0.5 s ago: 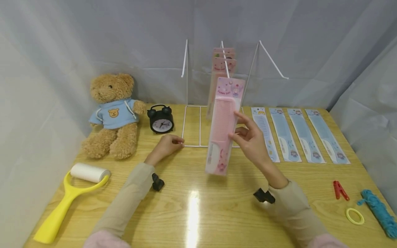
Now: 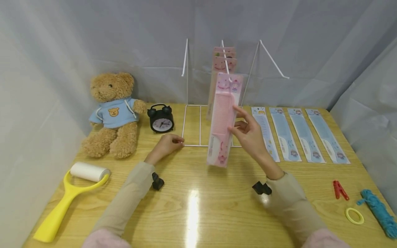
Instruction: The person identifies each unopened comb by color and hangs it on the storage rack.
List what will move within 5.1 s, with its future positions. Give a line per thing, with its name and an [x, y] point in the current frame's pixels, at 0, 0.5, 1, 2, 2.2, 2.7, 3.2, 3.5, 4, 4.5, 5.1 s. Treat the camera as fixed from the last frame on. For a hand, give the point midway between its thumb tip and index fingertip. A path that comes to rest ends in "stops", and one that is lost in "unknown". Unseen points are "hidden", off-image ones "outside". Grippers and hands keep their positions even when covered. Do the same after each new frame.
pink packaged comb: [225, 120] [223, 110] [223, 101] [222, 97] stops
lavender packaged wide-tooth comb: [265, 133] [265, 133] [265, 133] [265, 133] [265, 133] [265, 133] [263, 133] [263, 135] [261, 133] [262, 128] [271, 122]
right hand: [225, 118] [223, 108] [222, 104] [241, 114] [250, 116] [255, 131] [256, 133] [256, 133] [261, 130] [263, 128] [269, 129]

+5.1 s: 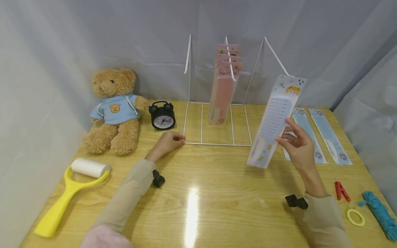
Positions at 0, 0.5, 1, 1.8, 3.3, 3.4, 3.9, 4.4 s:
lavender packaged wide-tooth comb: [275, 123] [275, 119] [270, 111] [264, 92] [259, 80] stops
blue packaged comb: [287, 150] [287, 150] [287, 150] [287, 150] [287, 150] [287, 150] [287, 150] [288, 135]
right hand: [272, 128] [273, 125] [268, 117] [261, 96] [268, 112] [271, 116] [279, 129] [276, 133]

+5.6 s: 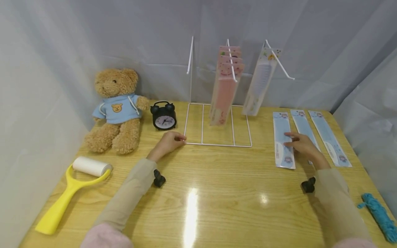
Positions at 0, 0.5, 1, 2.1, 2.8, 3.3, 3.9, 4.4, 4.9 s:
blue packaged comb: [283, 139] [283, 134] [281, 128] [275, 117] [268, 100] [265, 92] [262, 83] stops
right hand: [276, 137] [279, 131] [277, 133] [271, 123] [263, 106] [261, 99] [262, 104] [278, 117] [300, 130]

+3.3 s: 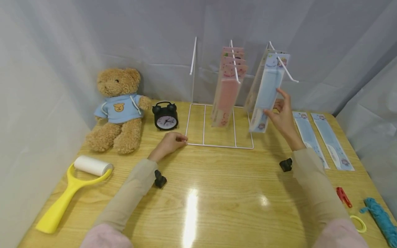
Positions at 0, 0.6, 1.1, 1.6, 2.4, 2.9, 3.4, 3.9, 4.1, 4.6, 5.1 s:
blue packaged comb: [268, 94] [264, 85] stops
blue packaged comb: [310, 138] [310, 138] [310, 138] [310, 138] [310, 138] [311, 139] [310, 134] [305, 128] [303, 126] [307, 119] [290, 125]
right hand: [263, 101] [265, 105] [281, 118] [302, 133] [301, 137] [300, 138] [306, 134] [301, 130] [298, 130] [298, 131] [284, 136]

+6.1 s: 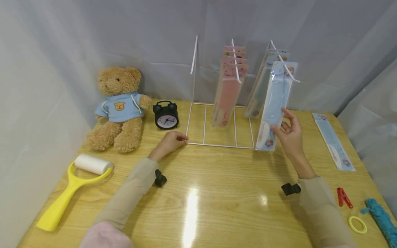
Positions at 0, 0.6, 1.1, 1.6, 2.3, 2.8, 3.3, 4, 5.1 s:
blue packaged comb: [275, 107] [272, 97] [269, 93] [267, 89] stops
blue packaged comb: [333, 141] [333, 141] [333, 141] [333, 141] [333, 141] [333, 141] [334, 140] [333, 139] [325, 118]
right hand: [268, 118] [262, 110] [259, 113] [268, 119] [307, 130] [326, 146] [327, 148] [324, 144] [309, 127]

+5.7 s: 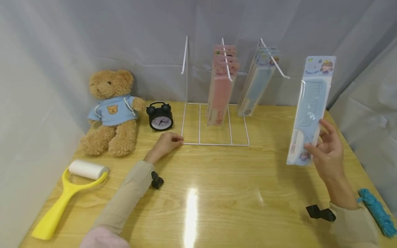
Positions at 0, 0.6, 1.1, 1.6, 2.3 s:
blue packaged comb: hidden [303, 119] [296, 121] [291, 122] hidden
right hand: [301, 133] [280, 140] [277, 142] [276, 142] unknown

